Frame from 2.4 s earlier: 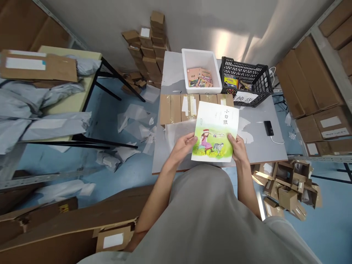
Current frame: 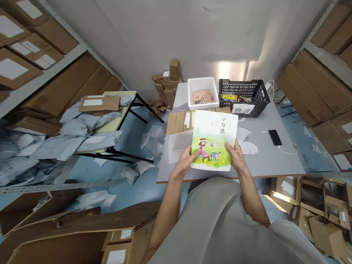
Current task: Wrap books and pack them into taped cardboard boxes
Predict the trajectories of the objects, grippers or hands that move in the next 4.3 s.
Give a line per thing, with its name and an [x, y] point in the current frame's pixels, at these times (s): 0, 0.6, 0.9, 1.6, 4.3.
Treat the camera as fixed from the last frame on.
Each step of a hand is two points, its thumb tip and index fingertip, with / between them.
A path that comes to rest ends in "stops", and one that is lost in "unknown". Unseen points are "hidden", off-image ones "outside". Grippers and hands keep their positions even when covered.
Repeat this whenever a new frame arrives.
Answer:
picture book with green and white cover: [214, 141] [217, 136] [211, 132] [223, 140] [212, 137]
left hand: [204, 149]/[203, 144] [209, 148]/[206, 145] [210, 146]/[209, 142] [209, 144]/[212, 142] [217, 140]/[217, 136]
right hand: [225, 142]/[222, 135] [224, 138]/[223, 132] [215, 142]/[224, 127] [233, 140]/[227, 136] [219, 146]/[219, 148]

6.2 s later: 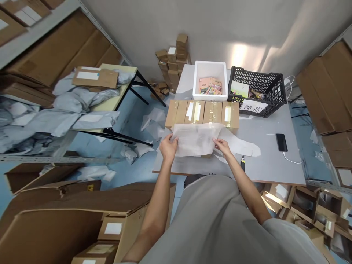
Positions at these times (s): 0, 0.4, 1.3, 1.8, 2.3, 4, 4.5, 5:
white foam wrapping sheet: [195, 139] [205, 134] [226, 132] [220, 130] [220, 131] [190, 148] [198, 146] [222, 153]
open cardboard box: hidden [191, 175] [191, 175] [191, 175] [191, 175] [189, 145] [194, 146] [222, 153]
left hand: [176, 138]/[173, 134] [179, 125]/[180, 121] [221, 132]/[226, 132] [216, 131]/[218, 128] [216, 135]/[216, 129] [179, 145]/[181, 139] [179, 146]/[184, 145] [200, 144]/[205, 140]
right hand: [212, 138]/[214, 142] [227, 137]/[225, 140] [235, 135]/[229, 136] [222, 146]/[228, 131] [228, 141]/[223, 135] [199, 144]/[202, 143] [213, 150]/[210, 153] [235, 170]/[234, 167]

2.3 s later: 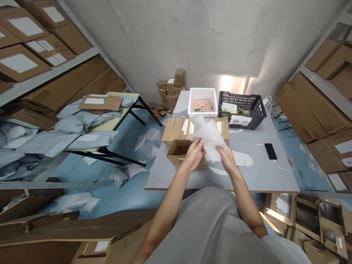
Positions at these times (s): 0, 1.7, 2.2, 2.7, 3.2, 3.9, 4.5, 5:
white foam wrapping sheet: [209, 137] [186, 160] [194, 159] [216, 163] [270, 195] outside hidden hidden
open cardboard box: [182, 154] [183, 155] [188, 157] [214, 161] [272, 196] outside hidden hidden
left hand: [205, 140]/[206, 137] [175, 157]/[177, 151] [174, 160]/[179, 158] [194, 155]/[200, 152] [249, 178]/[251, 175] outside [273, 216]/[273, 206] [199, 197]/[197, 187]
right hand: [216, 144]/[212, 142] [193, 155]/[196, 154] [207, 160]/[205, 164] [228, 176]/[227, 175] [293, 219]/[287, 214] outside [286, 207]/[278, 204] [234, 175]/[229, 174]

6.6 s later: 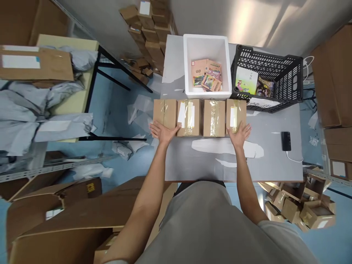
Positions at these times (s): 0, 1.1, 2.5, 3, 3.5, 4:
taped cardboard box with white labels: [164, 115] [203, 176] [199, 172] [199, 168] [197, 176] [196, 178]
left hand: [181, 126]/[154, 122] [193, 191]/[194, 172] [185, 180]/[185, 172] [183, 183]/[185, 178] [177, 180]/[178, 174] [177, 183]/[178, 176]
right hand: [229, 127]/[243, 122] [210, 184]/[214, 167] [213, 185]/[213, 173] [214, 183]/[214, 177] stops

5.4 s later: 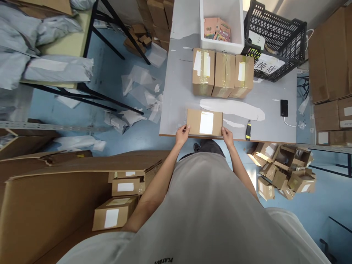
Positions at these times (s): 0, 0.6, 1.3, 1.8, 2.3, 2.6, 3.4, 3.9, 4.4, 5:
taped cardboard box with white labels: [205, 123] [207, 123] [205, 125] [216, 128] [216, 123] [209, 123] [225, 123] [202, 123] [202, 123] [219, 123]
left hand: [189, 126]/[189, 126] [189, 127]/[189, 126] [186, 122]/[186, 124] [195, 121]/[195, 127] [204, 119]/[201, 120] [199, 119]/[195, 120] [212, 119]/[210, 124] [186, 119]/[185, 118] [186, 121]/[185, 118] [208, 119]/[205, 114]
right hand: [223, 127]/[219, 127] [223, 128]/[222, 128] [221, 123]/[221, 125] [238, 122]/[237, 124] [224, 118]/[229, 109] [218, 117]/[221, 109] [243, 121]/[244, 118] [218, 119]/[215, 115] [218, 122]/[216, 119] [228, 119]/[231, 114]

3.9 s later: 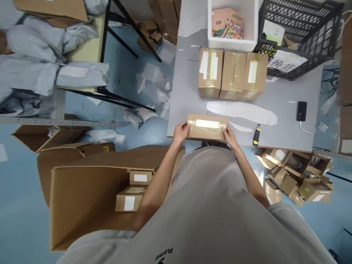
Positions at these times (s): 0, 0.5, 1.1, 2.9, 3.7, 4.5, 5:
taped cardboard box with white labels: [207, 128] [207, 127] [224, 129] [226, 126] [202, 123] [206, 127] [205, 126]
left hand: [191, 123]/[191, 122] [191, 127]/[190, 123] [212, 126]/[210, 120] [215, 130]/[213, 123] [195, 123]/[195, 119] [201, 145]/[198, 133] unknown
right hand: [223, 127]/[221, 120] [224, 128]/[222, 124] [233, 128]/[237, 120] unknown

